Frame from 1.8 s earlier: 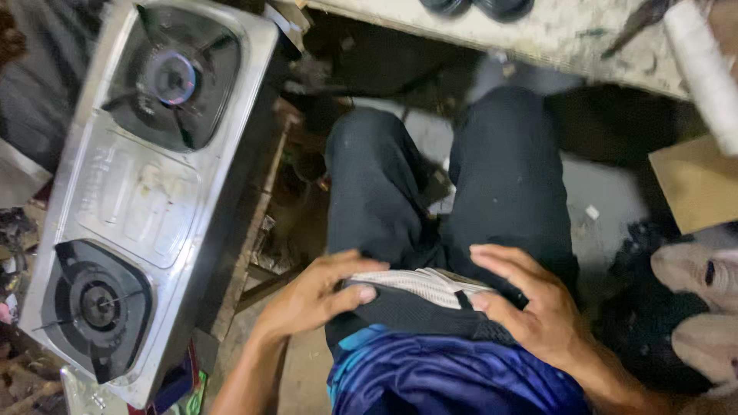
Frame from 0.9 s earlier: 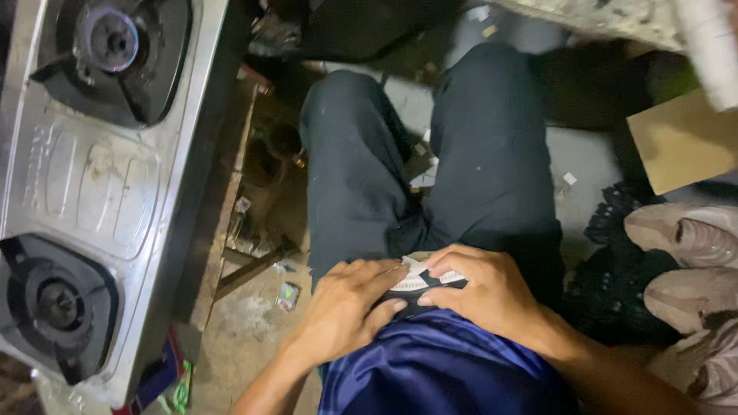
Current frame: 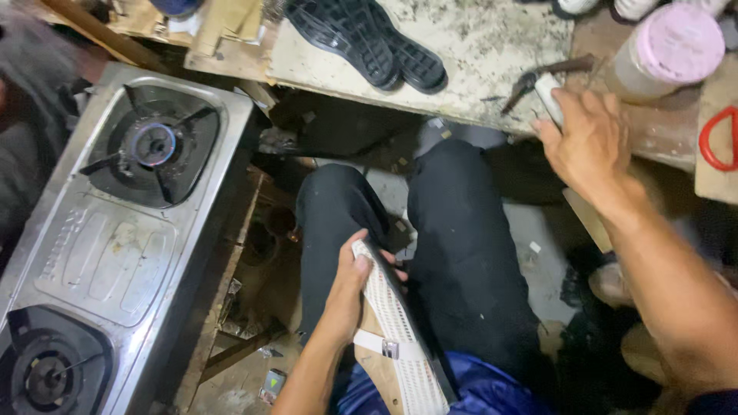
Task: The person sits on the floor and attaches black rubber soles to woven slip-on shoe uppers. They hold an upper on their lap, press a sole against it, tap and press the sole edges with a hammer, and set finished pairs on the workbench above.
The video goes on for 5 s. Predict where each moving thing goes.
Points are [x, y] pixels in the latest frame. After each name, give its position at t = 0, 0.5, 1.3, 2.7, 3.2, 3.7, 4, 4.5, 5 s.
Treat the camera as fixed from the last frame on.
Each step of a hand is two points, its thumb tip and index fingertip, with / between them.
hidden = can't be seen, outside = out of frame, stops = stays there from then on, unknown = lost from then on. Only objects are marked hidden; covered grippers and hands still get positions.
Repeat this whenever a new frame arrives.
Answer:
white woven shoe with black sole: [392, 334] [413, 319] [415, 293] [422, 270] [449, 340] [463, 362] [418, 338] [405, 273] [398, 262]
hammer with white-wrapped handle: [553, 101] [507, 293] [497, 292] [521, 293] [561, 345] [584, 338] [534, 337] [486, 362] [485, 359]
left hand: [363, 259]/[367, 230] [395, 234]/[390, 215] [408, 223]/[403, 213] [448, 299]/[431, 231] [465, 371]/[462, 306] [479, 400]/[495, 304] [504, 411]/[502, 301] [397, 283]/[417, 263] [390, 267]/[424, 266]
right hand: [538, 122]/[554, 93] [502, 285]/[486, 254] [475, 304]/[469, 301] [489, 314]/[485, 289] [515, 367]/[502, 332] [543, 361]/[526, 332] [511, 366]/[493, 316] [462, 365]/[477, 312] [456, 364]/[459, 337]

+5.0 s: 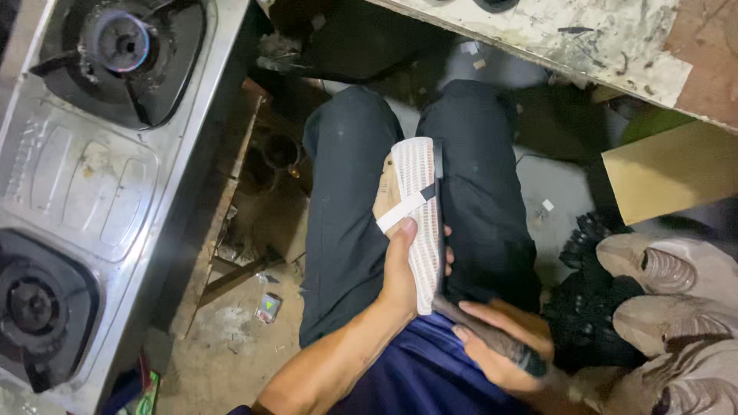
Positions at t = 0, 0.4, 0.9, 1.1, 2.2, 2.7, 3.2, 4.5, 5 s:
white woven shoe with black sole: [413, 219] [414, 230] [420, 228] [420, 225] [419, 236] [427, 232] [422, 211] [425, 236] [422, 237]
hammer with white-wrapped handle: [502, 344] [511, 300] [510, 250] [506, 242] [525, 233] [536, 229] [538, 241] [506, 296] [537, 334]
left hand: [404, 225]/[441, 226] [411, 236]/[443, 238] [416, 234]/[444, 238] [422, 233]/[444, 232] [437, 182]/[432, 173] [443, 193]/[436, 191] [435, 219]/[425, 176] [344, 271]/[407, 266] [412, 250]/[428, 238]
right hand: [462, 333]/[470, 308] [467, 295]/[467, 277] [476, 235]/[478, 263] [482, 218]/[481, 226] [486, 234]/[473, 228] [493, 223]/[485, 214] [518, 238]/[495, 212] [462, 320]/[476, 264] [502, 333]/[498, 307]

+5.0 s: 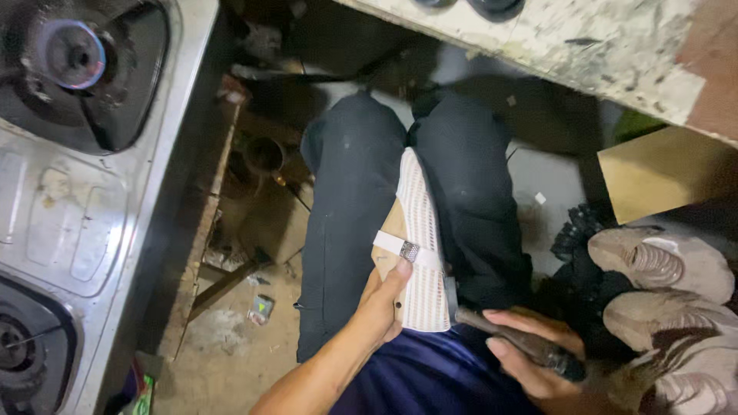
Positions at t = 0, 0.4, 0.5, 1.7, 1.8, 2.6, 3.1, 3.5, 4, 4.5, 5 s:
white woven shoe with black sole: [415, 248] [417, 246] [415, 250] [401, 164] [404, 152] [427, 153] [425, 153] [431, 200] [447, 238] outside outside
hammer with white-wrapped handle: [530, 346] [534, 307] [530, 311] [479, 285] [476, 272] [587, 327] [627, 299] [665, 122] outside outside [709, 2]
left hand: [405, 263]/[421, 247] [410, 268]/[418, 246] [409, 271]/[416, 249] [354, 232]/[339, 179] [345, 207]/[337, 165] [353, 175]/[354, 150] [349, 171]/[352, 148] [373, 249]/[369, 225] [416, 293]/[417, 239] [463, 106]/[439, 13] outside
right hand: [496, 345]/[492, 317] [497, 308]/[485, 291] [495, 308]/[486, 292] [460, 293]/[463, 269] [461, 292]/[464, 260] [612, 341]/[608, 298] [587, 290]/[582, 254] [620, 148]/[667, 113] [686, 38]/outside [669, 48]/outside [679, 52]/outside

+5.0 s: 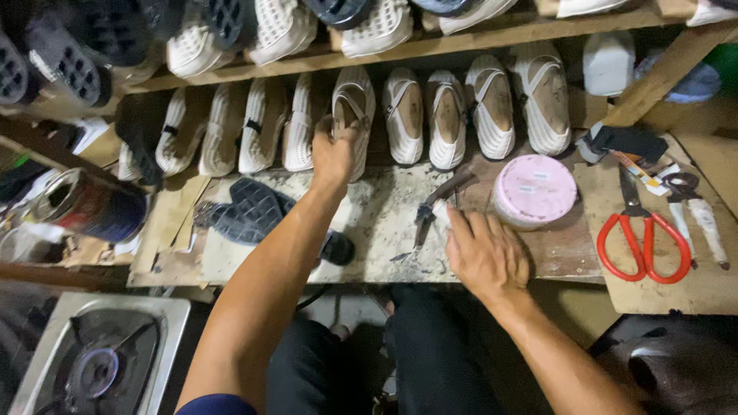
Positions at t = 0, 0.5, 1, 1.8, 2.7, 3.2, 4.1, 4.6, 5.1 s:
white woven shoe with black sole: [352, 115] [361, 116] [358, 131] stops
white woven shoe upper with tan insole: [302, 121] [302, 121] [310, 106] [382, 407] outside outside outside outside outside
left hand: [359, 113]/[334, 103] [360, 101]/[348, 98] [325, 132]/[297, 70] outside/[371, 374] outside [308, 404]/[337, 395] [326, 402]/[341, 399] [315, 402]/[333, 397] outside
right hand: [452, 235]/[450, 208] [453, 237]/[453, 210] [454, 234]/[454, 207] [455, 224]/[454, 199] [350, 409]/[346, 402] outside/[338, 400] [354, 410]/[351, 406] outside/[350, 406] outside

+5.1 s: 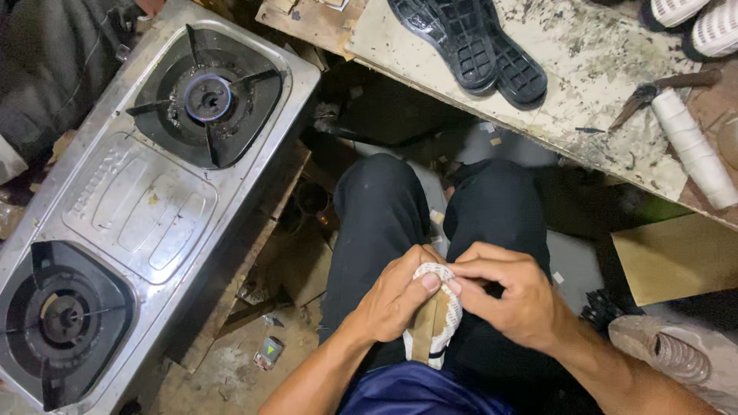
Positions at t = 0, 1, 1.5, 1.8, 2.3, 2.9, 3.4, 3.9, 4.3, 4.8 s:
white woven shoe upper with tan insole: [432, 316] [423, 299] [414, 291] [406, 292] [448, 298] [437, 282] [435, 287] [452, 291] [440, 319] [428, 331]
black rubber sole: [455, 37] [455, 37] [507, 59] [518, 271] [516, 260] [461, 327] [458, 317] [449, 334] [435, 353] [408, 368]
left hand: [434, 274]/[443, 275] [428, 249]/[426, 249] [411, 236]/[412, 237] [390, 229]/[393, 231] [420, 234]/[423, 224] [396, 260]/[445, 229] [420, 284]/[453, 242] [434, 296]/[442, 263] [417, 316]/[424, 302] [392, 349]/[391, 334]
right hand: [456, 285]/[447, 270] [464, 115]/[470, 88] [583, 88]/[568, 70] [589, 277]/[574, 265] [523, 290]/[537, 268] [480, 336]/[471, 324] [473, 329]/[465, 316] [464, 344]/[460, 335] [441, 363]/[444, 352] [423, 379]/[423, 359]

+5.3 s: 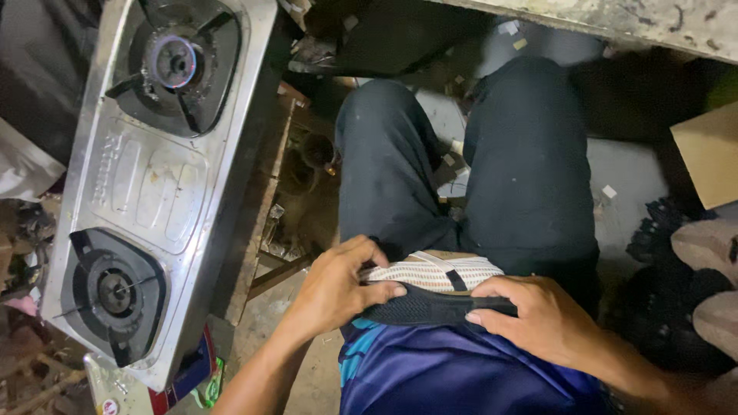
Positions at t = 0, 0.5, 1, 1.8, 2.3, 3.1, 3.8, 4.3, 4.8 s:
white woven shoe upper with tan insole: [432, 273] [453, 273] [452, 269] [467, 178] [465, 187] [463, 199] [499, 212] [463, 230] [431, 247]
black rubber sole: [436, 308] [449, 307] [450, 300] [476, 228] [481, 212] [481, 221] [517, 261] [475, 269] [441, 270]
left hand: [398, 294]/[380, 271] [428, 302]/[423, 269] [431, 300]/[424, 273] [455, 217]/[447, 191] [486, 167]/[471, 155] [489, 180]/[484, 136] [520, 231]/[508, 188] [473, 255]/[460, 227] [426, 284]/[432, 242]
right hand: [471, 320]/[471, 296] [466, 306]/[474, 287] [464, 296]/[477, 278] [509, 198]/[511, 175] [500, 189]/[504, 165] [506, 195]/[518, 175] [516, 250]/[538, 218] [471, 264]/[490, 241] [446, 288]/[464, 259]

